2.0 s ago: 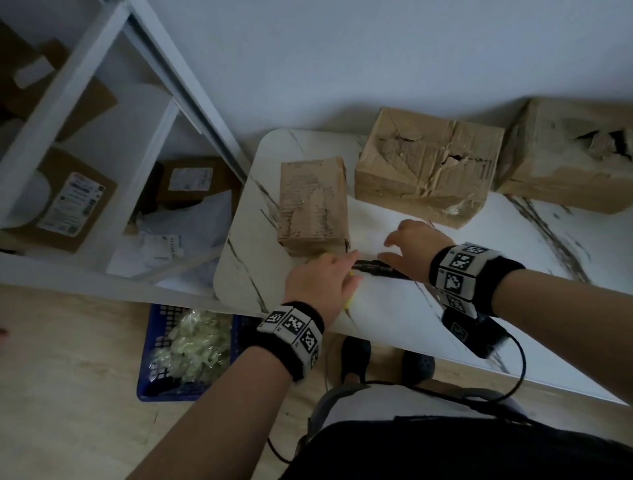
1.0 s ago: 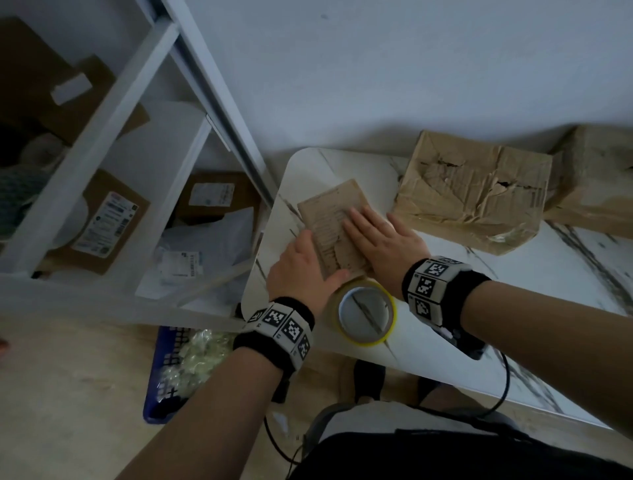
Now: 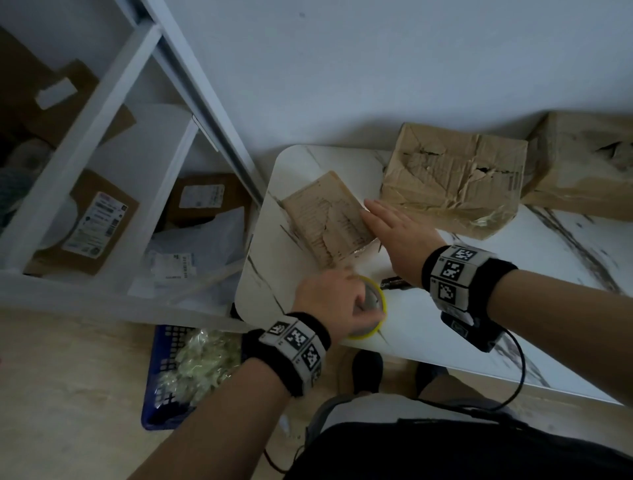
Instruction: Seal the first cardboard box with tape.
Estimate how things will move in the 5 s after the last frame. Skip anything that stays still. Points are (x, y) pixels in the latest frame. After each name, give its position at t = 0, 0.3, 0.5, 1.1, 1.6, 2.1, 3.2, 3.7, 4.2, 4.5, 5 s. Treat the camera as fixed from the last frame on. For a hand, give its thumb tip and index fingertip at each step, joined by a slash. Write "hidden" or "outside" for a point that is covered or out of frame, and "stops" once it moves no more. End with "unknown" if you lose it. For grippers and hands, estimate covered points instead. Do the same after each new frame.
yellow tape roll: (363, 308) (353, 295) (367, 290) (393, 243) (397, 231) (386, 215) (372, 196) (366, 203) (373, 203) stops
left hand: (386, 310)/(355, 303) (374, 314)/(368, 323) (373, 292)/(371, 289) (411, 255)/(396, 240) (422, 210)/(419, 208) (393, 202)/(384, 184) (357, 174)/(359, 183) (344, 158)/(346, 168) (362, 183)/(362, 176) (363, 178)/(361, 186) (373, 180)/(371, 190)
right hand: (398, 240)/(360, 201) (409, 252)/(375, 208) (416, 248)/(397, 232) (440, 259)/(430, 217) (442, 250)/(432, 188) (423, 231)/(412, 174) (406, 190)/(382, 164) (400, 197)/(370, 174) (392, 192)/(373, 158) (404, 194)/(370, 164) (406, 193)/(378, 169)

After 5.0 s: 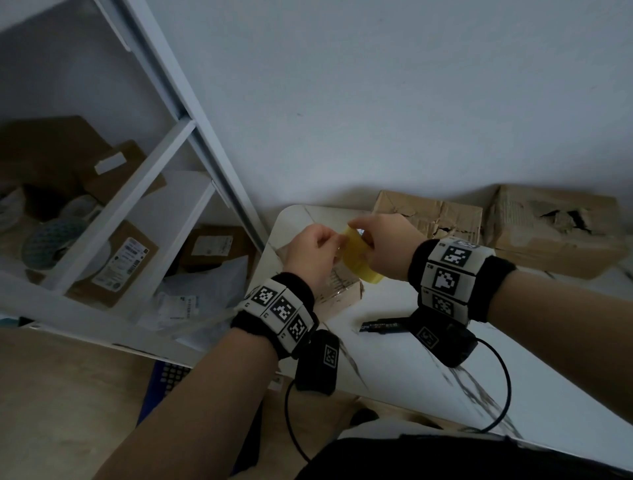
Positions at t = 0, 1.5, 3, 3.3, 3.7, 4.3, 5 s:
yellow tape roll: (360, 253) (331, 318) (386, 300) (404, 321) (388, 311) (400, 328) (393, 327)
left hand: (344, 234)/(341, 241) (305, 270)/(308, 267) (309, 260)/(312, 264) (310, 268)/(312, 272) (294, 266)/(297, 271) (284, 263)/(285, 266) (285, 264)/(287, 267)
right hand: (369, 245)/(349, 226) (314, 290)/(318, 289) (355, 254)/(383, 277) (357, 283)/(395, 303) (374, 281)/(385, 285) (361, 299)/(389, 315) (358, 298)/(385, 315)

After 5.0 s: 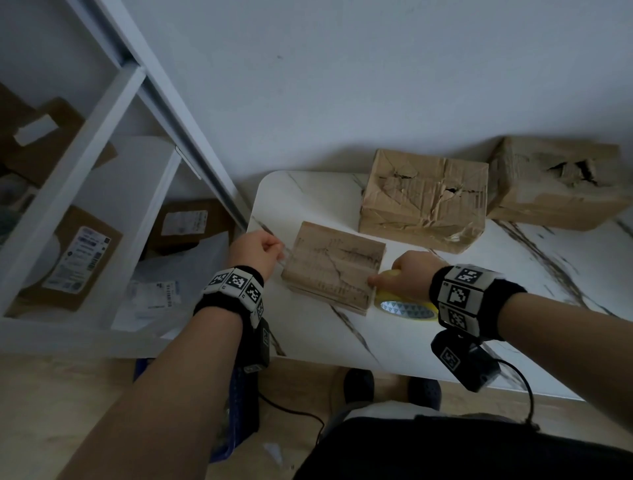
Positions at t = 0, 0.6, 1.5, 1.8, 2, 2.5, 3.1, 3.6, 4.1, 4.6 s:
small brown cardboard box: (334, 265) (334, 265) (336, 265) (338, 265) (334, 264) (334, 265) (324, 250) (316, 245) (314, 243) (295, 243)
yellow tape roll: (405, 301) (402, 301) (402, 302) (402, 302) (404, 305) (404, 303) (390, 252) (374, 238) (379, 241) (344, 248)
left hand: (279, 241)/(280, 244) (285, 246)/(285, 240) (315, 247)/(299, 224) (352, 269)/(335, 232) (376, 300)/(358, 249) (377, 307)/(366, 252) (359, 264)/(330, 218) (330, 256)/(304, 216) (309, 254)/(290, 217) (282, 254)/(269, 219)
right hand: (366, 273)/(395, 288) (364, 276)/(393, 287) (363, 277)/(395, 292) (362, 278)/(395, 293) (365, 281)/(393, 293) (367, 279)/(399, 292) (360, 218)/(388, 236) (332, 211)/(376, 220) (335, 228)/(373, 227) (310, 232)/(349, 239)

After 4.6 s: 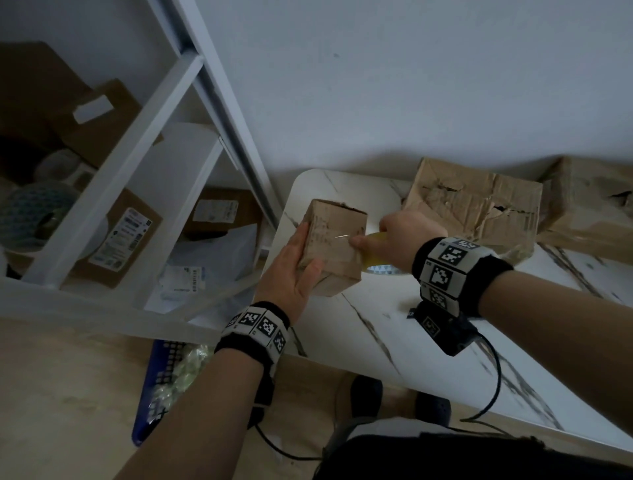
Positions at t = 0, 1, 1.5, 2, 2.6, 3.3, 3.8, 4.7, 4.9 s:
small brown cardboard box: (332, 246) (315, 238) (309, 237) (310, 243) (308, 253) (307, 283) (316, 277) (335, 268) (335, 268)
yellow tape roll: (382, 256) (367, 256) (360, 251) (373, 253) (374, 254) (337, 255) (348, 255) (416, 258) (412, 260)
left hand: (320, 256)/(308, 219) (352, 262)/(287, 211) (344, 265)/(297, 210) (328, 265)/(288, 209) (307, 262)/(261, 225) (301, 293)/(282, 289) (342, 300)/(287, 239) (351, 299)/(297, 239) (350, 299)/(297, 239)
right hand: (348, 236)/(387, 248) (324, 232)/(361, 246) (343, 227)/(350, 236) (342, 220)/(365, 231) (348, 223)/(370, 234) (306, 236)/(338, 241) (312, 238)/(344, 241) (377, 249)/(409, 246) (375, 253)/(410, 250)

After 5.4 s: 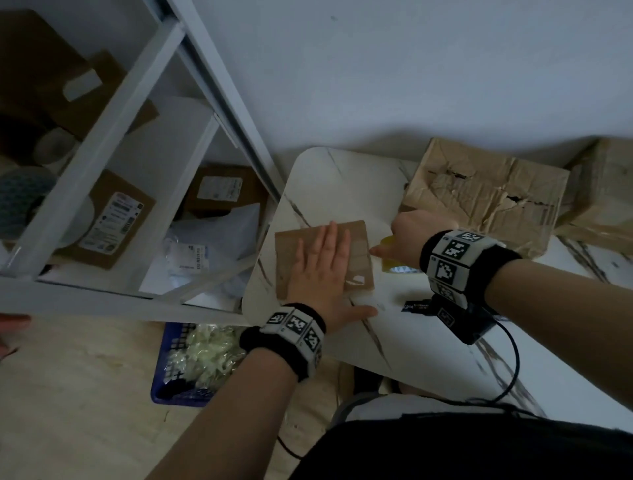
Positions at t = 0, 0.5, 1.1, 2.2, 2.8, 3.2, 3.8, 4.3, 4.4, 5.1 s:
small brown cardboard box: (323, 260) (322, 260) (344, 240) (340, 238) (322, 244) (315, 247) (314, 243) (330, 251) (331, 252) (315, 257)
yellow tape roll: (400, 258) (406, 266) (389, 218) (401, 212) (384, 228) (375, 237) (370, 241) (366, 223) (360, 220) (373, 233)
left hand: (377, 306)/(340, 227) (385, 300)/(361, 215) (371, 265)/(332, 191) (357, 269)/(309, 193) (330, 277)/(284, 202) (323, 280)/(279, 203) (359, 270)/(319, 192) (365, 273)/(324, 181) (359, 274)/(317, 184) (317, 288)/(286, 215)
right hand: (369, 245)/(405, 247) (370, 250)/(408, 253) (362, 175)/(393, 201) (344, 188)/(396, 194) (333, 208)/(384, 210) (325, 218)/(377, 219) (328, 211)/(358, 225) (345, 181)/(363, 199) (341, 176)/(363, 199) (325, 222)/(378, 219)

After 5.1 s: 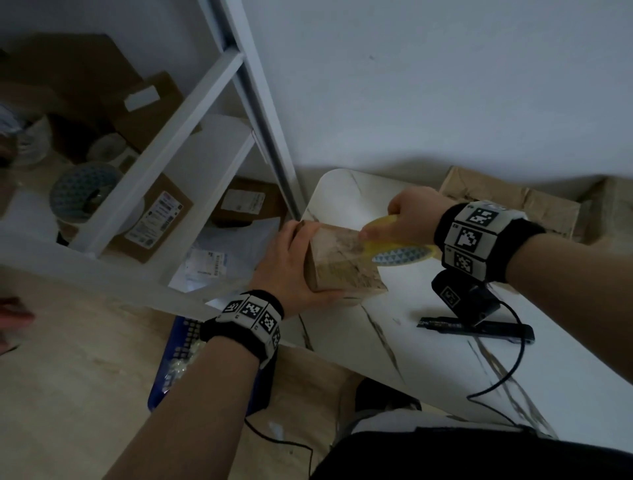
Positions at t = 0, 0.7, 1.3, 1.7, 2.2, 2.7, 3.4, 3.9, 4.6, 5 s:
small brown cardboard box: (342, 263) (323, 272) (321, 276) (321, 275) (328, 273) (330, 274) (324, 273) (323, 262) (337, 248) (346, 255)
yellow tape roll: (399, 244) (374, 254) (384, 260) (378, 259) (390, 265) (397, 275) (397, 280) (390, 295) (370, 222) (366, 222)
left hand: (344, 292)/(316, 224) (319, 307)/(287, 244) (311, 317)/(280, 249) (317, 272)/(289, 236) (321, 266)/(298, 235) (331, 271)/(302, 235) (372, 283)/(345, 240) (365, 291)/(343, 245) (344, 239)/(327, 219) (373, 269)/(345, 212)
right hand: (355, 231)/(404, 232) (341, 239)/(387, 239) (349, 234)/(375, 242) (343, 230)/(369, 241) (349, 245)/(391, 251) (359, 262)/(399, 267) (362, 263)/(399, 273) (364, 271)/(389, 290) (365, 178)/(374, 205) (352, 172)/(364, 201)

